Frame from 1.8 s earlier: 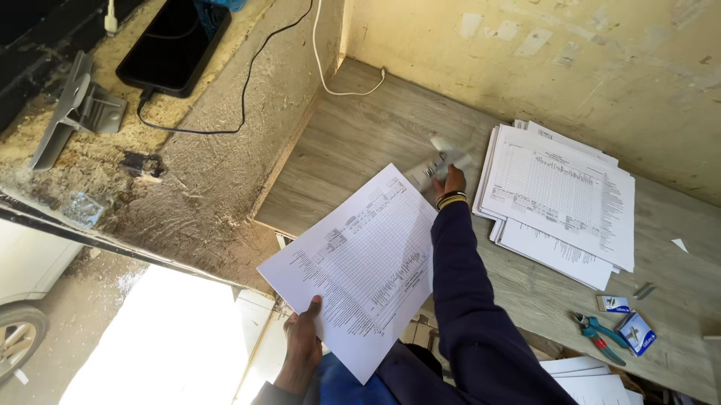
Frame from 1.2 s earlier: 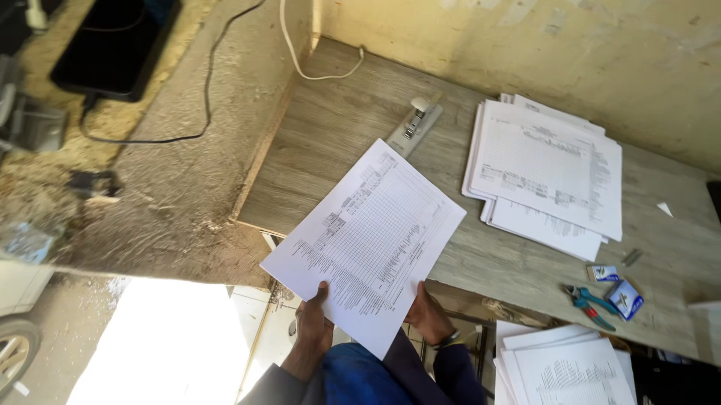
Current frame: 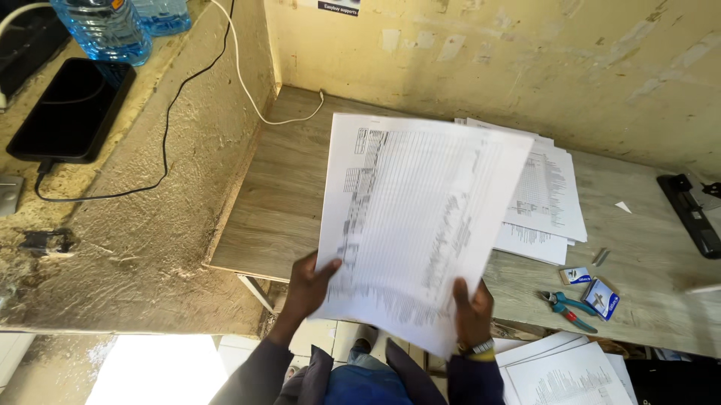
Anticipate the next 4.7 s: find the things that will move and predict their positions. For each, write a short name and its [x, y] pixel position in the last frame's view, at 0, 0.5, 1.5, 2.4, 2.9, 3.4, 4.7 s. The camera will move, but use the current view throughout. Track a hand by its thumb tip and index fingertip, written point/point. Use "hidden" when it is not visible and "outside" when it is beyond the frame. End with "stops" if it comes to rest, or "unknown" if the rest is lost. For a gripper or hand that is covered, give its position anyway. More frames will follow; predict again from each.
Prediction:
stapled booklet of printed forms: [417, 225] [425, 208] [411, 219] [402, 235] [389, 218] [673, 363] [353, 253]
left hand: [341, 265]/[344, 267] [360, 204]/[347, 209] [359, 234]/[363, 226] [350, 265]/[351, 248] [323, 237]/[314, 224] [326, 244]/[325, 242] [326, 301]/[325, 315]
right hand: [460, 288]/[457, 271] [454, 236]/[455, 229] [466, 232]/[463, 221] [445, 252]/[440, 243] [467, 220]/[464, 207] outside [372, 224]/[377, 204]

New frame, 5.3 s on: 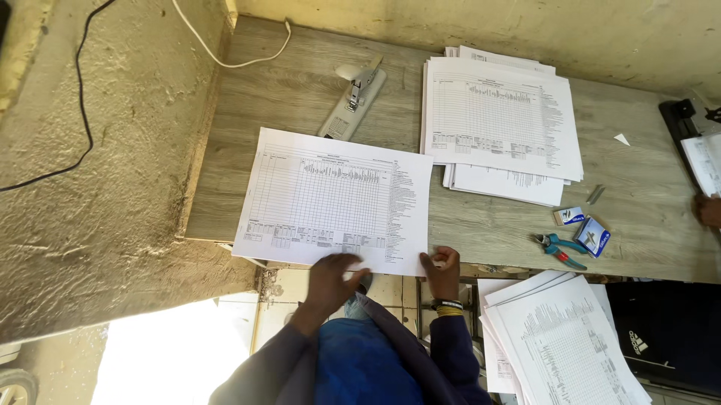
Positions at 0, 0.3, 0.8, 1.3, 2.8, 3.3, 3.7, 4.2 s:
stapled booklet of printed forms: [336, 200] [326, 206] [314, 210] [347, 214] [383, 210] [388, 202] [387, 197] [381, 201]
left hand: [370, 275]/[360, 270] [411, 266]/[389, 252] [386, 242]/[382, 257] [245, 223]/[261, 220] [176, 204]/[177, 199] [220, 200]/[217, 183] [375, 221]/[386, 199] [370, 221]/[374, 197]
right hand: [423, 258]/[440, 254] [416, 266]/[411, 254] [403, 262]/[395, 246] [426, 250]/[425, 262] [573, 261]/[571, 249] [581, 251]/[579, 239] [588, 247]/[585, 233] [565, 253]/[564, 241]

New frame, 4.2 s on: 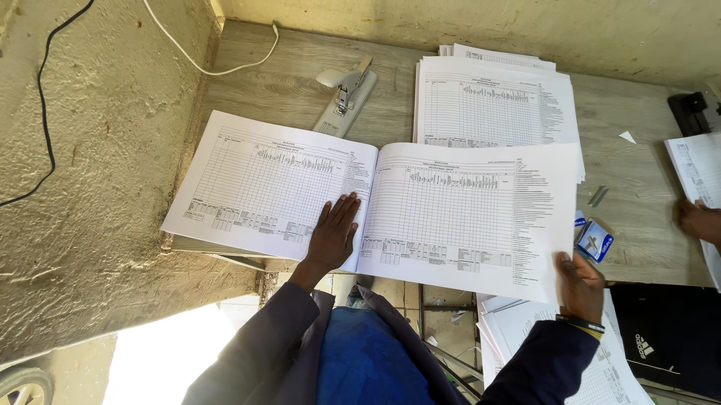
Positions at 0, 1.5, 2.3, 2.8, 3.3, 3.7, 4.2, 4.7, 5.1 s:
left hand: [358, 227]/[362, 203] [362, 226]/[365, 203] [381, 242]/[362, 206] [381, 243]/[362, 206] [381, 242]/[362, 206] [380, 243]/[362, 207] [381, 242]/[362, 206] [381, 242]/[362, 205] [358, 226]/[364, 204]
right hand: [561, 259]/[561, 246] [549, 267]/[535, 249] [530, 267]/[530, 260] [533, 264]/[528, 261] [560, 263]/[548, 250] [553, 260]/[544, 250] [536, 259]/[530, 249] [520, 263]/[520, 260] [470, 254]/[453, 234]

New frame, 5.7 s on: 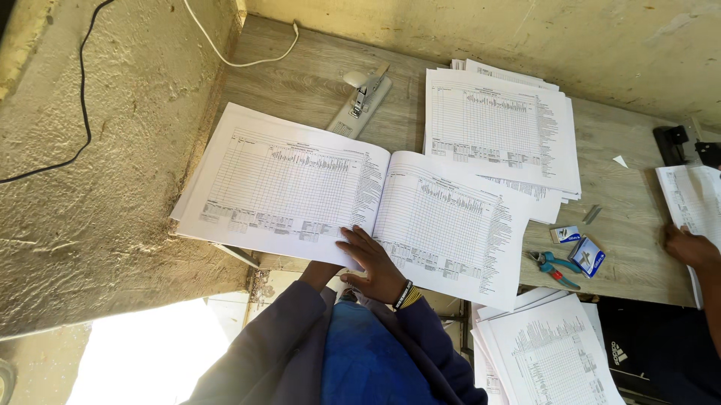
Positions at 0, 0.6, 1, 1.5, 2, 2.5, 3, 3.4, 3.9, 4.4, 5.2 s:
stapled booklet of printed forms: [377, 210] [379, 211] [382, 214] [380, 213] [381, 214] [382, 215] [378, 219] [377, 217] [391, 216] [421, 244] [601, 361]
left hand: [360, 244]/[358, 221] [333, 287]/[326, 293] [321, 257]/[322, 274] [324, 252]/[318, 267] [320, 255]/[314, 268] [318, 253]/[313, 267] [312, 256]/[311, 266] [242, 226]/[241, 228] [337, 245]/[340, 238] [371, 270]/[357, 229] [330, 244]/[318, 226]
right hand: [341, 282]/[336, 248] [348, 281]/[341, 254] [375, 233]/[383, 207] [367, 228]/[360, 203] [366, 235]/[387, 204] [364, 234]/[387, 204] [397, 275]/[382, 277] [493, 300]/[463, 298] [473, 294]/[467, 292] [443, 315]/[443, 296] outside

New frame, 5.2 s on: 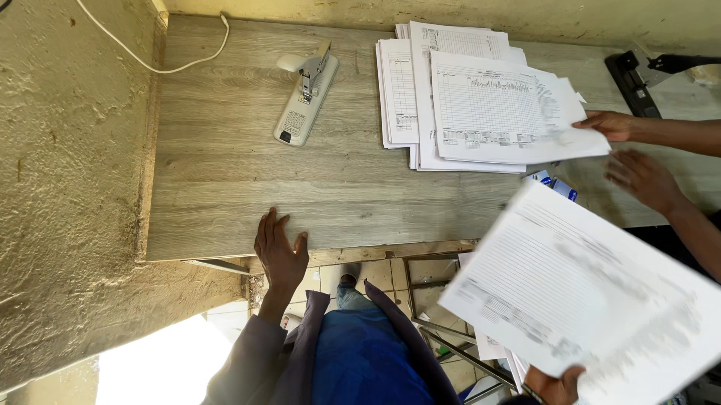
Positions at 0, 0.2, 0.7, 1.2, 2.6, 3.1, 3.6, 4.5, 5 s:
stapled booklet of printed forms: [580, 295] [597, 329] [567, 324] [566, 303] stops
set of printed form sheets: [456, 47] [456, 47] [456, 47] [456, 47] [461, 88] [462, 88] [404, 159] [397, 225] [355, 237]
left hand: [305, 239]/[289, 224] [305, 242]/[289, 225] [306, 243]/[292, 226] [307, 240]/[290, 224] [308, 235]/[292, 222] [307, 237]/[292, 223] [360, 224]/[368, 231] [349, 261]/[355, 254] [263, 251]/[276, 245]
right hand: [584, 368]/[570, 345] [581, 380]/[549, 360] [628, 199]/[603, 188] [435, 203]/[445, 184] [454, 153]/[447, 148] [458, 150]/[452, 156] [402, 237]/[398, 244] [444, 295]/[441, 288] [437, 270]/[429, 263]

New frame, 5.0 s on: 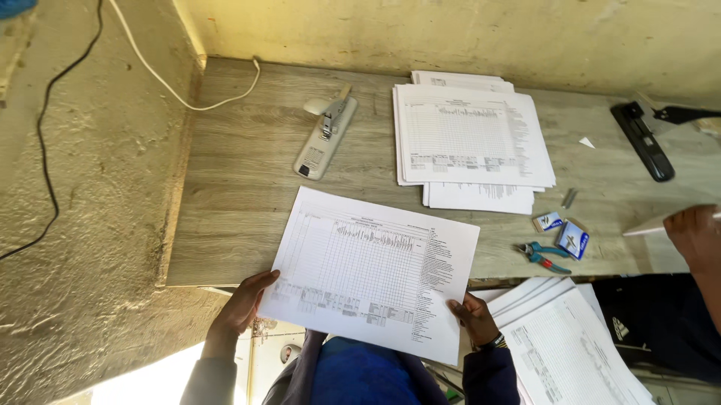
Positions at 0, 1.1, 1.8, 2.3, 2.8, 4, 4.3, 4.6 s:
set of printed form sheets: [372, 270] [353, 224] [348, 227] [352, 229] [351, 230] [350, 208] [359, 214] [361, 215]
left hand: [280, 279]/[292, 273] [254, 241]/[241, 232] [254, 242]/[239, 233] [260, 245]/[248, 235] [265, 250]/[248, 237] [271, 220]/[259, 214] [280, 228]/[268, 220] [276, 231]/[265, 221]
right hand: [449, 306]/[440, 298] [464, 242]/[463, 243] [465, 242]/[458, 242] [467, 243]/[459, 238] [468, 238]/[462, 229] [461, 221]/[455, 228] [448, 232]/[450, 224] [446, 235]/[446, 229]

